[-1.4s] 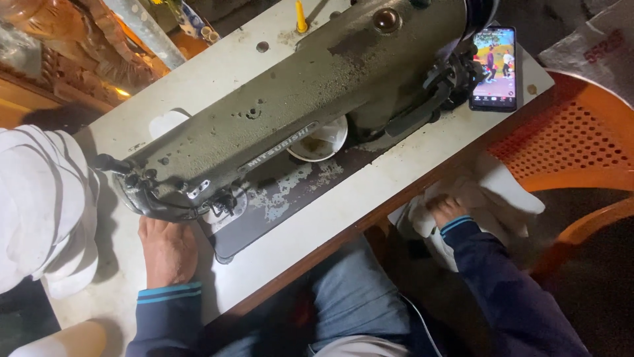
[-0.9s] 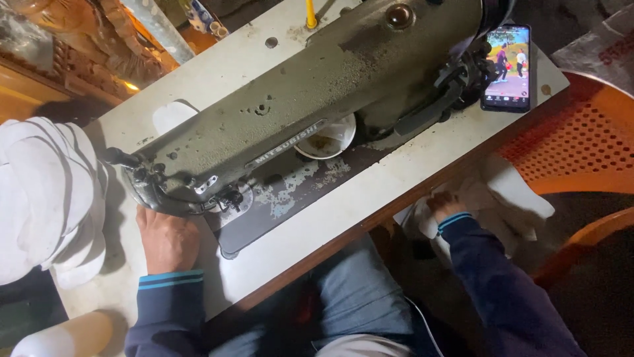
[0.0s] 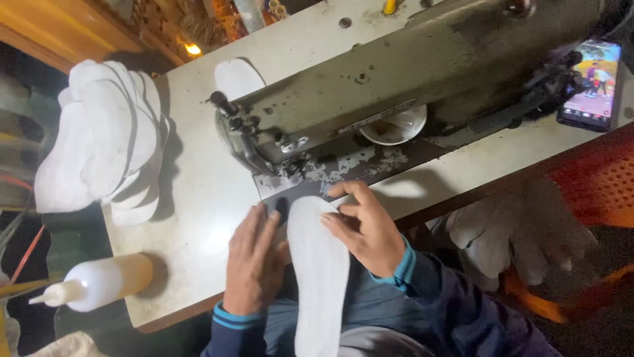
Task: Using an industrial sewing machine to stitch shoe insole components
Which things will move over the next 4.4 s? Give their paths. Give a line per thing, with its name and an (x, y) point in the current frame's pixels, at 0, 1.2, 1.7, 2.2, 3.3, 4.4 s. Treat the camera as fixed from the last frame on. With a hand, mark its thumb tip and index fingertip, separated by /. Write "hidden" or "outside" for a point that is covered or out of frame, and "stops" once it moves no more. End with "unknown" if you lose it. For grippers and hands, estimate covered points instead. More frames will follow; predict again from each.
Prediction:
white fabric insole: (319, 273) (301, 232) (290, 226) (291, 219) (281, 207) (284, 195)
white fabric insole: (241, 81) (241, 81) (246, 84) (241, 92) (161, 149) (161, 149)
left hand: (274, 242)/(273, 212) (265, 217)/(275, 195) (233, 179)/(237, 170) (227, 179)/(216, 173) (236, 225)/(230, 210) (298, 252)/(286, 224)
right hand: (325, 219)/(332, 197) (320, 204)/(302, 195) (322, 203)/(307, 194) (325, 205)/(310, 197) (322, 207)/(303, 191) (322, 206)/(303, 193)

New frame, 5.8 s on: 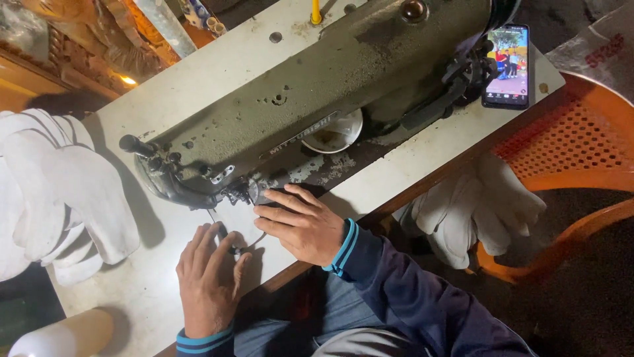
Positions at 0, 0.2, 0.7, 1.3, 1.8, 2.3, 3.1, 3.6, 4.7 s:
white fabric insole: (236, 214) (235, 214) (237, 218) (240, 216) (238, 211) (184, 194) (219, 240) (249, 245) (243, 236)
white fabric insole: (97, 196) (97, 196) (97, 196) (97, 196) (97, 196) (97, 196) (97, 196) (97, 196) outside
left hand: (248, 257)/(234, 236) (245, 257)/(234, 235) (225, 239)/(220, 223) (222, 221)/(216, 200) (221, 218)/(208, 197) (220, 217)/(218, 210) (245, 256)/(228, 237) (266, 268)/(253, 251) outside

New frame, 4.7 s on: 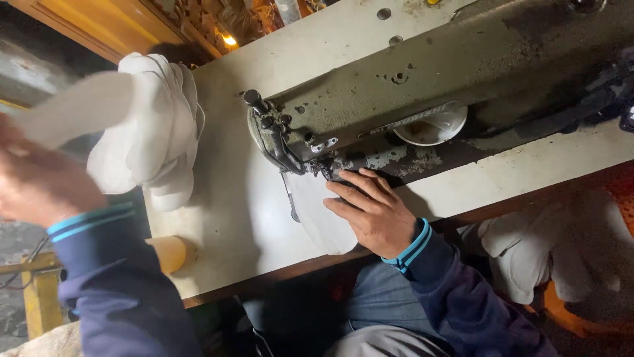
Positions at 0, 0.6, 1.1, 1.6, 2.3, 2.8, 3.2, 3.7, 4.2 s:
white fabric insole: (317, 206) (325, 205) (323, 196) (319, 193) (319, 193) (317, 189) (314, 186) (313, 183) (310, 181)
white fabric insole: (64, 114) (137, 150) stops
left hand: (16, 135)/(42, 145) (267, 203)/(258, 183) (315, 220)/(306, 186) (302, 207)/(300, 178) (309, 204)/(303, 175) (308, 201)/(298, 171) (308, 200)/(299, 172) (307, 198)/(296, 172) (305, 196)/(292, 172)
right hand: (352, 202)/(328, 202) (343, 207)/(330, 194) (356, 207)/(336, 199) (342, 213)/(334, 201) (334, 224)/(327, 196) (330, 223)/(326, 193) (323, 223)/(323, 192) stops

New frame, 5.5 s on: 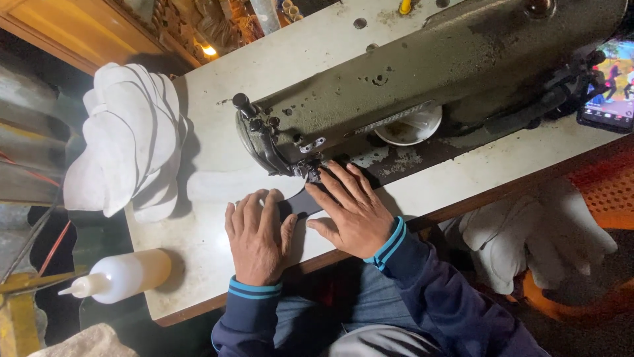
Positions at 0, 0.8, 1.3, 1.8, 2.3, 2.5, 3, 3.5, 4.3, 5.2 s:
white fabric insole: (243, 188) (265, 211) (280, 210) (290, 219) (296, 214) (296, 207) (298, 201) (300, 197) stops
left hand: (296, 216)/(277, 193) (303, 231)/(284, 209) (309, 244)/(288, 218) (327, 263)/(307, 239) (290, 246)/(291, 221) (296, 239)/(292, 212) (300, 236)/(289, 205) (301, 232)/(289, 201) (302, 229)/(288, 195) (302, 218)/(287, 187)
right hand: (308, 224)/(308, 186) (309, 221)/(308, 187) (308, 221)/(308, 187) (320, 207)/(311, 187) (320, 205)/(313, 186) (319, 207)/(312, 186) (318, 208)/(312, 186) (318, 208)/(312, 186) (319, 207)/(311, 187) (328, 203)/(313, 187)

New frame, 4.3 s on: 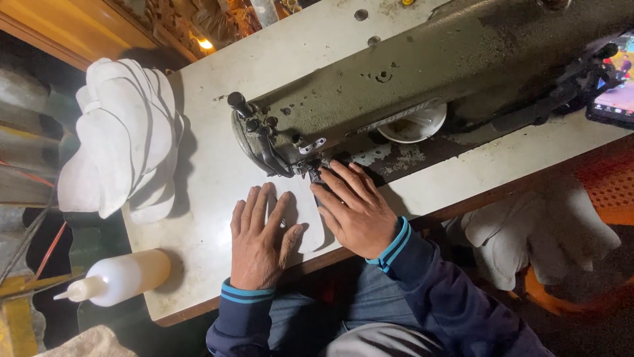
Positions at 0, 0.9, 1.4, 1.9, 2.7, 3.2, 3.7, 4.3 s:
white fabric insole: (299, 196) (304, 197) (303, 195) (303, 191) (300, 192) (298, 188) (296, 185) (252, 149)
left hand: (302, 228)/(287, 194) (302, 218)/(286, 185) (291, 206)/(281, 179) (299, 212)/(284, 179) (297, 206)/(279, 175) (293, 197)/(281, 170) (291, 195)/(283, 174) (291, 195)/(278, 169)
right hand: (320, 206)/(311, 186) (328, 202)/(313, 186) (332, 200)/(318, 186) (332, 202)/(317, 187) (326, 205)/(312, 190) (316, 213)/(311, 190) (311, 216)/(310, 186) (302, 215)/(306, 183)

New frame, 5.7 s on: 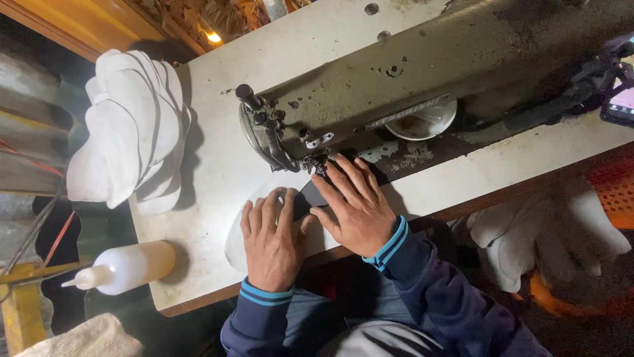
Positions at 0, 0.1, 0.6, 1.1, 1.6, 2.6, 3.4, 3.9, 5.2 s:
white fabric insole: (263, 203) (275, 198) (294, 203) (310, 208) (312, 209) (312, 197) (312, 195) (308, 192) (308, 191)
left hand: (312, 217)/(292, 192) (313, 219)/(293, 195) (333, 241)/(309, 211) (347, 252)/(328, 220) (316, 233)/(306, 204) (303, 214)/(295, 185) (296, 208)/(289, 179) (291, 203)/(281, 178) (307, 211)/(287, 173)
right hand: (312, 209)/(314, 178) (314, 207)/(313, 178) (321, 198)/(313, 179) (331, 198)/(316, 185) (337, 272)/(331, 230) (332, 245)/(329, 247) (324, 215)/(326, 188) (324, 215)/(325, 191) (324, 206)/(325, 187)

